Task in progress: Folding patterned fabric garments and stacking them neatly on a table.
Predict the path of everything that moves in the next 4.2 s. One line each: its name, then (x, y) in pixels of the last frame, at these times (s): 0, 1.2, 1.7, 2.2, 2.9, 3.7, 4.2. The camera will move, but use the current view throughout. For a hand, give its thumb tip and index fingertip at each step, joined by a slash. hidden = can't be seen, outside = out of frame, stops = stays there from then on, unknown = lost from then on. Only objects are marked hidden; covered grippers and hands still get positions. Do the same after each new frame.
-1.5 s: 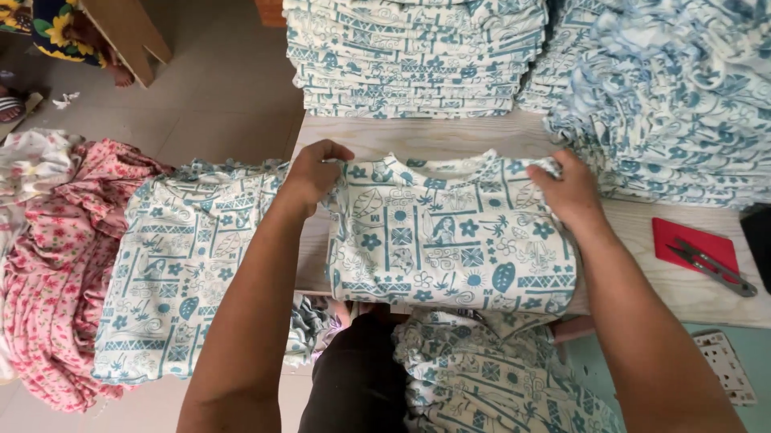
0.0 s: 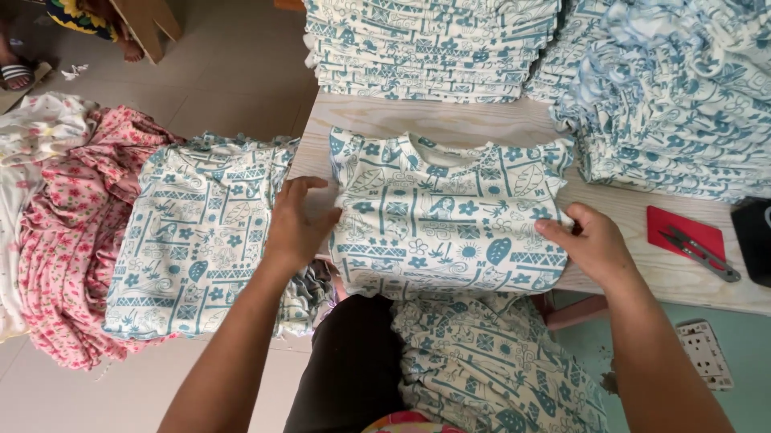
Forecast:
blue-and-white patterned shirt: (446, 219) (466, 213) (452, 239) stops
blue-and-white patterned pants: (488, 361) (488, 361) (470, 372) (493, 391) (751, 368) outside (693, 342)
left hand: (337, 214)/(325, 192) (435, 177)/(421, 157) (433, 348)/(435, 339) (479, 426)/(498, 421) outside outside outside
right hand: (537, 227)/(561, 227) (434, 283)/(424, 233) (500, 372)/(503, 363) outside/(536, 403) outside outside outside

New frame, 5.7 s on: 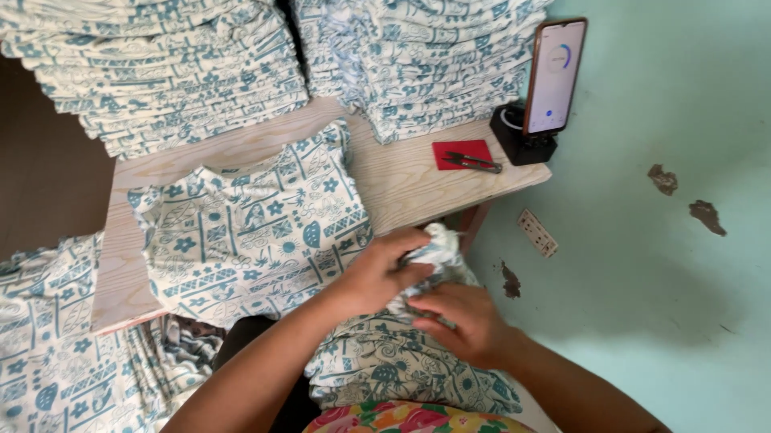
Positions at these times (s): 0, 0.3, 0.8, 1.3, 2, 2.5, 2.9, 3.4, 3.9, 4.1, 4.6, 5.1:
blue-and-white patterned pants: (434, 265) (386, 286) (372, 289) (380, 304) (368, 299) (368, 304) (371, 310) (365, 314) (381, 301) (392, 282) (485, 230) (538, 231)
thread snips: (473, 162) (471, 163) (447, 193) (429, 275) (435, 272) (428, 285) (419, 295) (400, 298) (454, 197) (463, 176) hidden hidden
left hand: (424, 269)/(432, 253) (368, 277)/(374, 279) (368, 285)/(372, 286) (373, 295)/(379, 297) (358, 289)/(355, 303) (361, 293)/(357, 307) (364, 299)/(356, 314) (363, 305)/(353, 319) (365, 295)/(367, 306) (378, 278)/(391, 249) (494, 155)/(497, 135) (506, 176)/(525, 137)
right hand: (425, 315)/(421, 299) (464, 182)/(465, 165) (444, 185)/(434, 185) (393, 284)/(391, 282) (397, 279)/(392, 275) (396, 296)/(397, 301) (401, 310)/(398, 293) (382, 314)/(379, 294) (432, 208)/(440, 187) (455, 183)/(457, 166) (508, 267)/(505, 260) (600, 274)/(594, 273)

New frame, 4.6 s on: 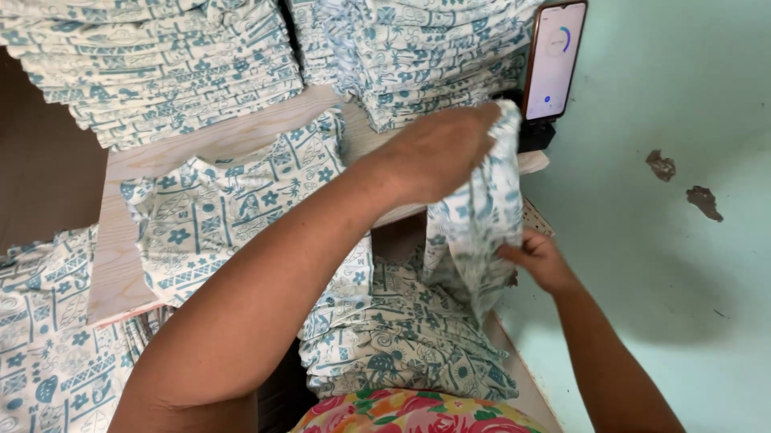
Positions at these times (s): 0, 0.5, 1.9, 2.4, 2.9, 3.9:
blue-and-white patterned pants: (476, 216) (526, 216) (561, 232) (560, 139) (332, 214) (327, 163)
left hand: (482, 138)/(485, 117) (496, 159)/(513, 118) (527, 178)/(605, 172) unknown
right hand: (500, 252)/(497, 245) (591, 255)/(585, 254) (627, 265)/(610, 247) (625, 185)/(616, 154) (497, 316)/(479, 305) (447, 60)/(468, 56)

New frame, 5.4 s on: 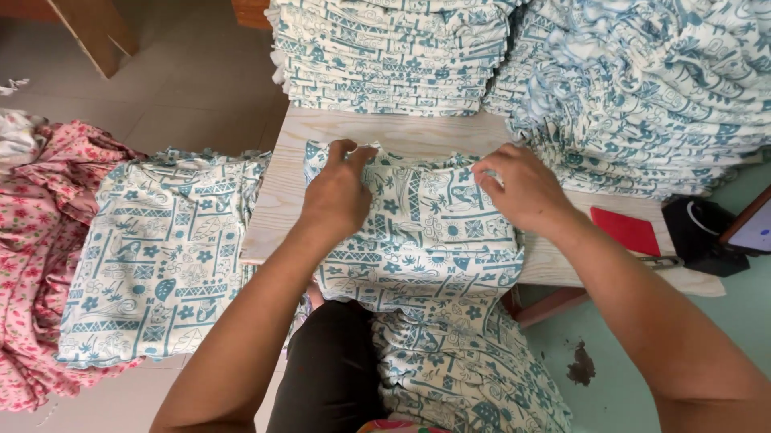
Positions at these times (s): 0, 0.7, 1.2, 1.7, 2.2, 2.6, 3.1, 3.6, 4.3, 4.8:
blue-and-white patterned shirt: (416, 267) (416, 267) (415, 292) (416, 310) (428, 203) (420, 216) (411, 222) stops
blue-and-white patterned shirt: (157, 259) (157, 259) (157, 259) (157, 259) (157, 259) (157, 259) (167, 250) (169, 255) (246, 335) (240, 342)
left hand: (352, 188)/(373, 148) (311, 241)/(309, 259) (318, 322)/(325, 308) (298, 381)/(285, 396) (347, 167)/(340, 138) (340, 171)/(320, 142) (223, 317)/(213, 312) (194, 312)/(203, 318) (304, 344)/(306, 340) (313, 336)/(301, 346)
right hand: (480, 176)/(475, 170) (538, 275)/(531, 289) (507, 324)/(495, 309) (550, 355)/(550, 368) (525, 189)/(520, 174) (518, 213)/(522, 189) unknown

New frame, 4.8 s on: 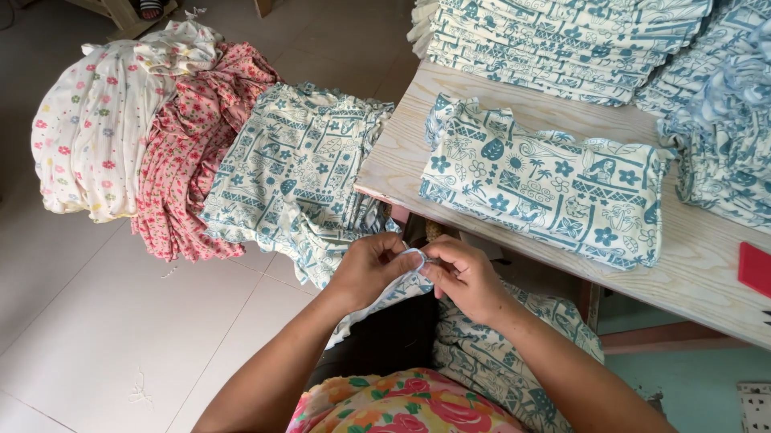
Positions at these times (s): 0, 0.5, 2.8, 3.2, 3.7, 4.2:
blue-and-white patterned shirt: (337, 259) (367, 255) (714, 156) (550, 236) (539, 213) (591, 181)
left hand: (417, 263)/(404, 269) (363, 301)/(369, 295) (397, 136)/(381, 109) (447, 234)/(451, 224) (499, 113)/(492, 100) (504, 55)/(520, 48)
right hand: (426, 264)/(420, 254) (487, 211)/(476, 214) outside (643, 342)/(632, 326) (649, 159)/(646, 154) outside

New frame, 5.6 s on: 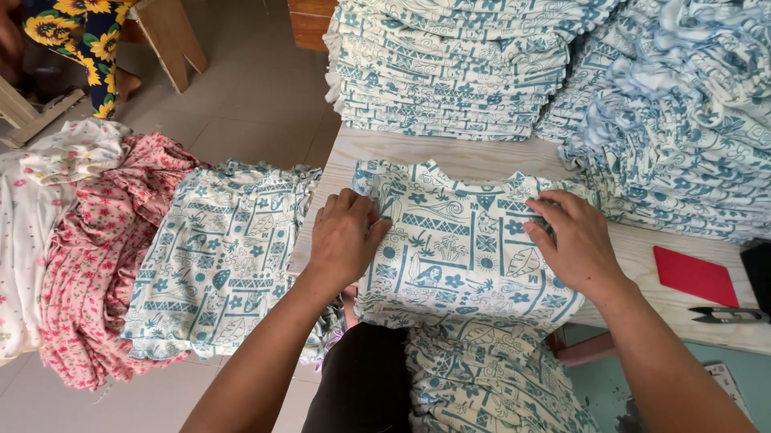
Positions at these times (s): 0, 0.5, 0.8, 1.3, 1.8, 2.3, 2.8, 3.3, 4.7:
blue-and-white patterned pants: (488, 379) (488, 379) (488, 379) (488, 379) (513, 414) (514, 415) outside outside outside
left hand: (385, 224)/(373, 224) (395, 227)/(387, 209) (371, 225)/(372, 208) (449, 228)/(420, 199) (498, 366)/(512, 353) (479, 368)/(457, 348) outside outside outside
right hand: (529, 224)/(528, 202) (515, 236)/(520, 210) (511, 236)/(519, 208) (497, 232)/(506, 203) (531, 397)/(532, 389) outside outside outside outside

